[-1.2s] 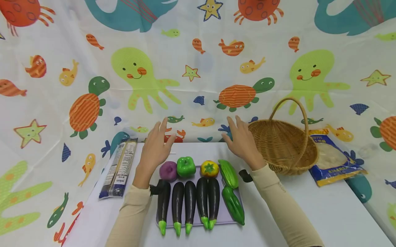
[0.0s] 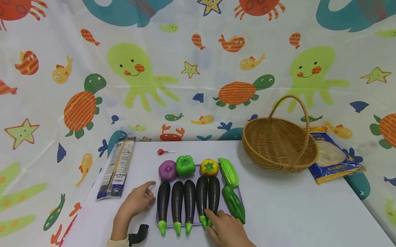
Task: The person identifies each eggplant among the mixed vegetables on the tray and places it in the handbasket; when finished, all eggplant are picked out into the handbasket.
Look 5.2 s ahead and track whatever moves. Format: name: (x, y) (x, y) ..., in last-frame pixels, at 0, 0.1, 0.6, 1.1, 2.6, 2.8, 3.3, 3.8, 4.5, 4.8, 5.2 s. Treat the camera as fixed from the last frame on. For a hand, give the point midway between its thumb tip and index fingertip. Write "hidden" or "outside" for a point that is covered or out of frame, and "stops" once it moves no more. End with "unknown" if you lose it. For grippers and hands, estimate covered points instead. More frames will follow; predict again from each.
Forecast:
dark purple eggplant: (213, 197) (213, 197) (215, 197) (216, 197) (216, 197) (216, 197) (216, 197) (216, 197) (217, 192) (218, 189) (219, 184)
wicker handbasket: (279, 145) (279, 145) (279, 145) (279, 145) (280, 157) stops

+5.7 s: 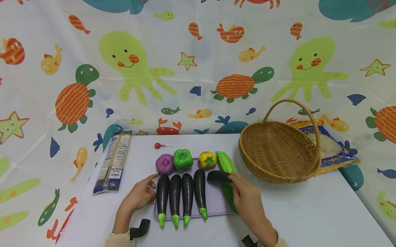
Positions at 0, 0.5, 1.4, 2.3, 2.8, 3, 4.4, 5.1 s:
dark purple eggplant: (221, 177) (239, 151) (263, 116) (265, 136) (262, 140) (262, 141) hidden (261, 156)
right hand: (229, 182) (256, 147) (279, 113) (277, 131) (275, 139) (276, 139) unknown

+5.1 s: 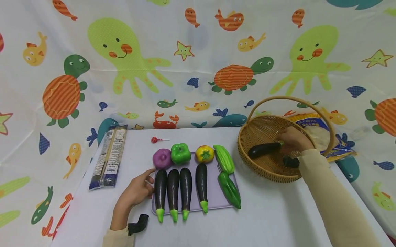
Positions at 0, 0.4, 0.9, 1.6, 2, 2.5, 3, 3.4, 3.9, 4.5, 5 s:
dark purple eggplant: (202, 185) (202, 185) (202, 185) (198, 184) (201, 183) (201, 180) (202, 174) (204, 171) (211, 169) (223, 160) (246, 142)
right hand: (274, 138) (249, 143) (194, 205) (192, 212) (197, 206) (208, 192) (208, 183) (211, 178) (222, 174) (239, 162) (263, 144)

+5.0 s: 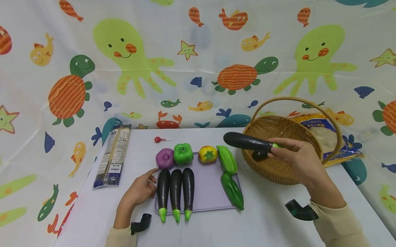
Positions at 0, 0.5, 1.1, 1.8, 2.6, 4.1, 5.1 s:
dark purple eggplant: (249, 143) (275, 127) (276, 122) (271, 130) (266, 137) (267, 141) (267, 141)
right hand: (267, 145) (293, 129) (290, 120) unknown

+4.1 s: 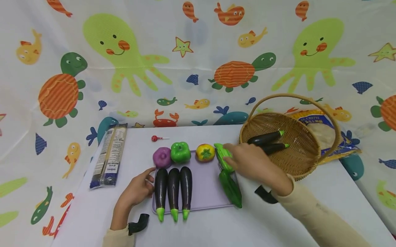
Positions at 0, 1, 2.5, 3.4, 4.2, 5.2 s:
dark purple eggplant: (186, 190) (188, 186) (200, 178) (205, 165) (248, 123) (267, 124)
right hand: (221, 156) (179, 211) (208, 182) (221, 167) (266, 125) (285, 122)

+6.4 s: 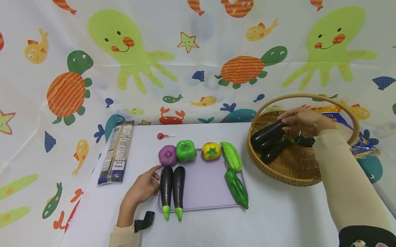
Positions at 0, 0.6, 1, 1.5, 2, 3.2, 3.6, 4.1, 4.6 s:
dark purple eggplant: (179, 189) (179, 189) (179, 189) (179, 189) (179, 189) (179, 186) (187, 180) stops
right hand: (276, 121) (273, 121) (273, 120) (275, 118) (258, 130) (169, 211) (187, 198) (193, 189) (195, 190)

